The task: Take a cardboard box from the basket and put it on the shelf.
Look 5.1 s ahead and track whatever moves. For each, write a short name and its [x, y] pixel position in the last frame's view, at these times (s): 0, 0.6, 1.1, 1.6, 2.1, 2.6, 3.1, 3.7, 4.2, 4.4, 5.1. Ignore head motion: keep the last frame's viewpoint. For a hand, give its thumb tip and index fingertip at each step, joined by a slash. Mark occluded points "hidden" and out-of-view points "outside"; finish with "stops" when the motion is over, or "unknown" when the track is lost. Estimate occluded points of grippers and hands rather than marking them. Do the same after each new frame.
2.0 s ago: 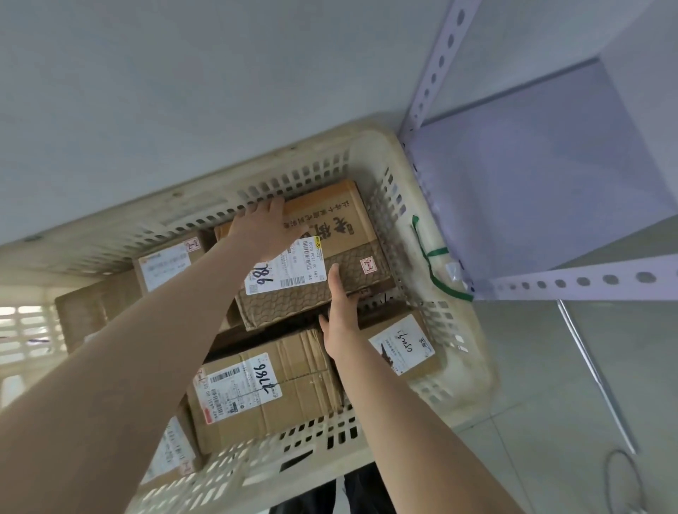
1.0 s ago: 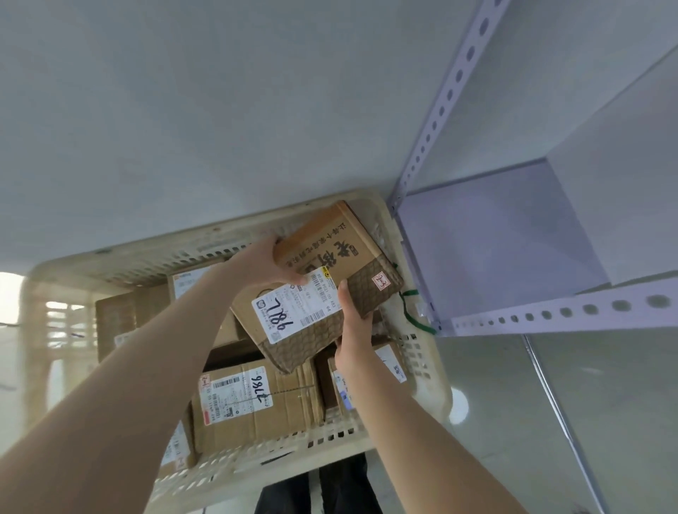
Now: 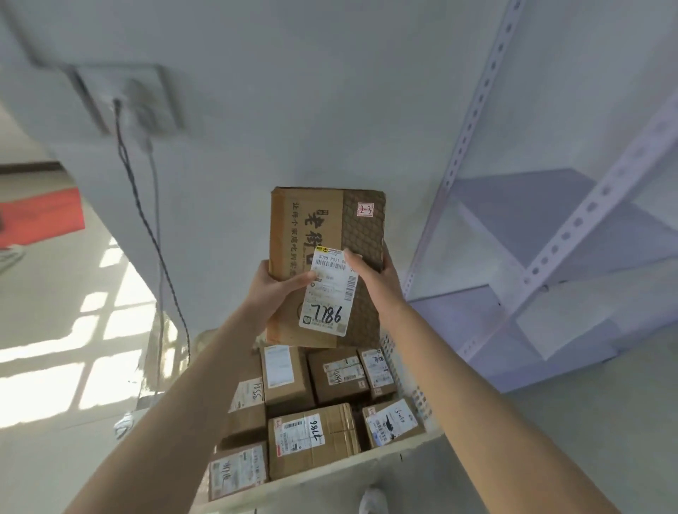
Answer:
two-tone printed cardboard box: [326, 267] [338, 228] [479, 258] outside outside outside outside outside outside outside outside
left hand: [320, 277]/[292, 264] [330, 255]/[302, 221] [493, 303]/[419, 243] outside outside outside outside outside outside outside outside
right hand: [340, 254]/[360, 239] [366, 216]/[383, 192] [533, 250]/[528, 210] outside outside outside outside outside outside outside outside

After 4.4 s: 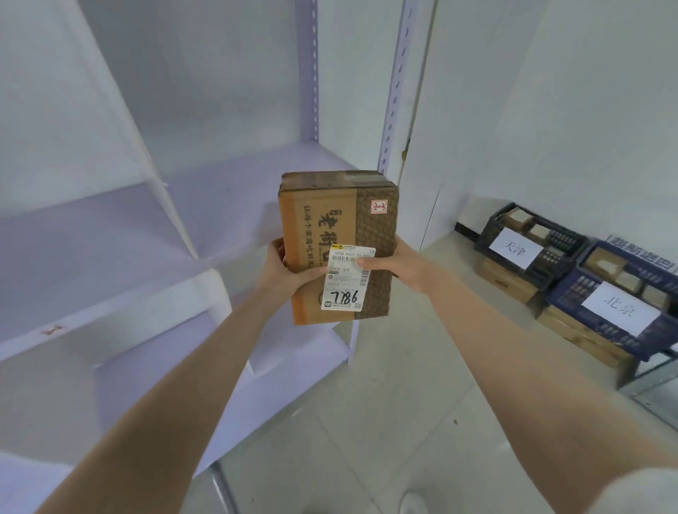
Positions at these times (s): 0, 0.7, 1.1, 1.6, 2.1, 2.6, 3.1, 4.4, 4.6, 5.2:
two-tone printed cardboard box: [339, 248] [327, 293] [294, 303] [280, 316] [278, 313] [268, 300] [250, 283] [235, 272] [235, 272] [250, 277]
left hand: [325, 271]/[291, 244] [336, 327]/[291, 314] [299, 336]/[270, 328] [284, 350]/[264, 346] [287, 347]/[263, 342] [272, 333]/[249, 334] [253, 315]/[234, 315] [244, 298]/[219, 305] [244, 298]/[213, 308] [275, 306]/[245, 301]
right hand: [351, 267]/[361, 239] [354, 314]/[345, 284] [318, 323]/[317, 298] [304, 337]/[303, 318] [302, 338]/[302, 319] [290, 323]/[294, 308] [271, 304]/[276, 289] [257, 293]/[265, 278] [256, 295]/[268, 278] [283, 296]/[288, 276]

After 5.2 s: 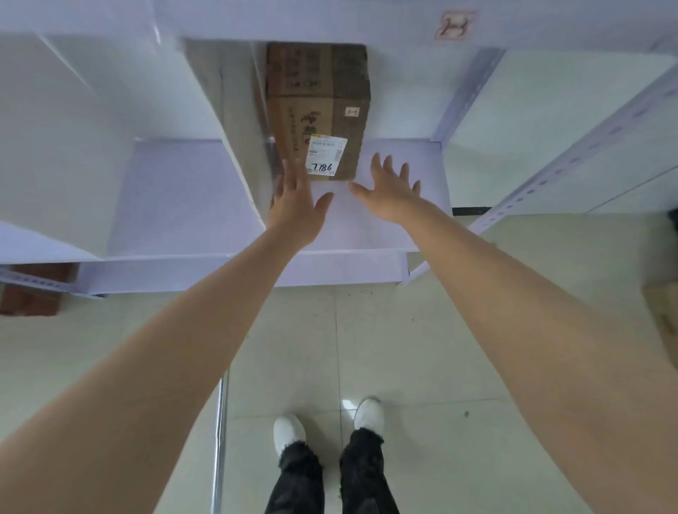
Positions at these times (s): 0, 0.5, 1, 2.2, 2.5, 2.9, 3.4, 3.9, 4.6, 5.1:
left hand: [329, 190]/[294, 157] [257, 312]/[202, 259] outside unknown
right hand: [350, 180]/[378, 153] [300, 288]/[325, 227] outside outside outside outside outside outside outside outside

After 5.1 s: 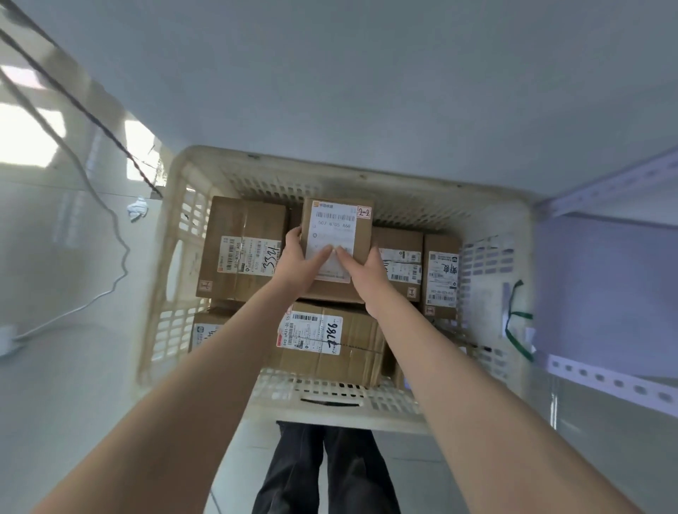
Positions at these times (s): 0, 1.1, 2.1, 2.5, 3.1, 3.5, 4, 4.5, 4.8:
small narrow cardboard box with white label: [335, 247] outside outside outside outside outside outside outside outside
left hand: [332, 246]/[298, 227] outside/[520, 482] outside outside outside outside outside outside outside
right hand: [333, 246]/[353, 242] outside outside outside outside outside outside outside outside

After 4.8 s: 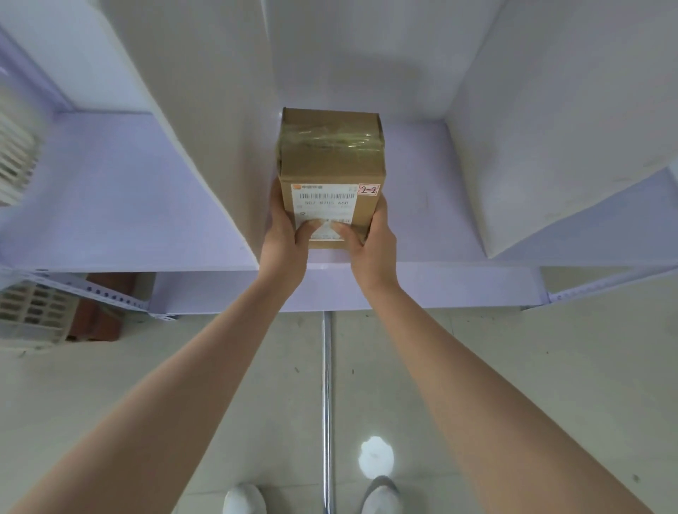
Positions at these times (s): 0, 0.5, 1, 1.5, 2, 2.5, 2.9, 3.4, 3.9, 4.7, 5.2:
small narrow cardboard box with white label: [331, 178] [324, 112] [319, 78] [318, 78] [316, 72] [316, 72] [316, 72] [316, 72] hidden hidden hidden
left hand: [309, 221]/[282, 181] [305, 162]/[280, 132] [299, 123]/[278, 104] [304, 121]/[274, 98] [317, 142]/[289, 122] [350, 289]/[335, 213] outside/[14, 460] unknown
right hand: [335, 223]/[370, 186] [327, 161]/[358, 127] [320, 122]/[350, 93] [321, 123]/[352, 95] [332, 150]/[377, 126] [397, 262]/[421, 188] [234, 485]/[278, 325] unknown

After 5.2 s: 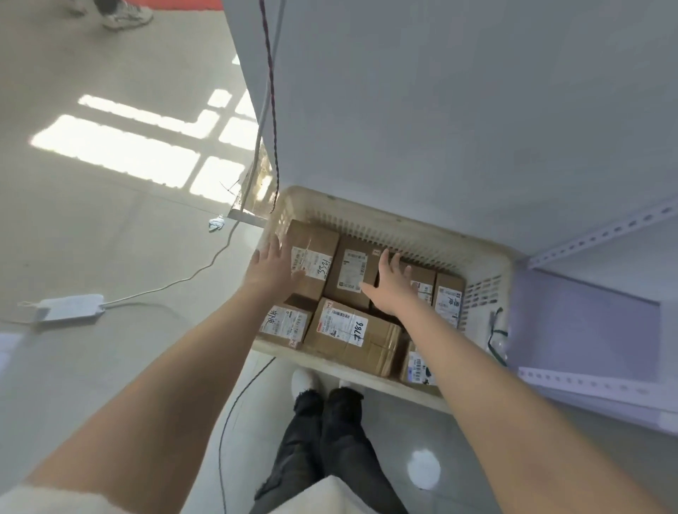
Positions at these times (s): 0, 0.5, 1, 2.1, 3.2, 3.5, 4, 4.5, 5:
taped cardboard box marked 3321: [309, 260] [309, 260] [308, 259] [308, 257] [322, 248] [331, 257] [331, 288] [326, 282] [342, 269]
left hand: [302, 269]/[281, 232] [299, 268]/[285, 248] [297, 265]/[277, 254] [298, 267]/[276, 257] [314, 260]/[306, 250] [321, 265]/[313, 257] [329, 282]/[332, 243] [329, 269]/[332, 224] [342, 273]/[326, 261]
right hand: [360, 282]/[386, 250] [326, 274]/[349, 264] [314, 266]/[332, 267] [312, 257]/[334, 262] [330, 247]/[346, 253] [337, 250]/[367, 250] [331, 291]/[330, 239] [330, 279]/[337, 239] [345, 265]/[355, 262]

